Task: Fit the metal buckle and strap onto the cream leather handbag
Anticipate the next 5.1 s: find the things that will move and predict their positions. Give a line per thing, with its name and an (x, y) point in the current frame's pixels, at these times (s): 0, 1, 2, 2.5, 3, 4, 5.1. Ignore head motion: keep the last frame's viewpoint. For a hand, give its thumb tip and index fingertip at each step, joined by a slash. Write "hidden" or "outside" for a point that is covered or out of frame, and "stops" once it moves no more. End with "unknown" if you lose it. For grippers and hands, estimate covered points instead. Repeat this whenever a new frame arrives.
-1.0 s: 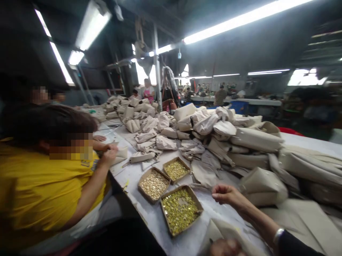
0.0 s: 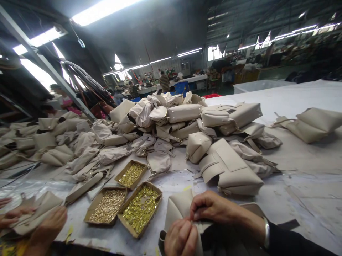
cream leather handbag: (206, 231) (198, 239) (198, 237) (197, 239) (198, 240) (210, 244) outside
cream strap with metal buckle: hidden hidden hidden hidden (196, 251) outside hidden
left hand: (190, 237)/(194, 229) (186, 240)/(192, 237) (187, 240)/(193, 234) (188, 245)/(192, 237) (184, 239)/(189, 232) (178, 223)/(184, 210) unknown
right hand: (194, 220)/(191, 221) (190, 231)/(184, 231) (192, 231)/(191, 230) (191, 232)/(188, 228) (187, 229)/(189, 226) (192, 244)/(199, 234) outside

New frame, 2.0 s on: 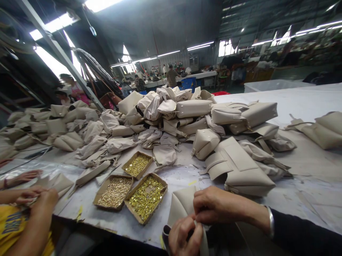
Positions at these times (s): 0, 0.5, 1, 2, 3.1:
cream leather handbag: (206, 229) (204, 231) (204, 232) (216, 238) outside
cream strap with metal buckle: hidden hidden (203, 242) (199, 251) hidden
left hand: (195, 230)/(200, 226) (196, 236)/(199, 229) (191, 230)/(196, 224) (184, 214)/(191, 203) unknown
right hand: (199, 223)/(199, 222) (197, 224)/(195, 220) (194, 221)/(196, 218) (199, 235)/(206, 226) outside

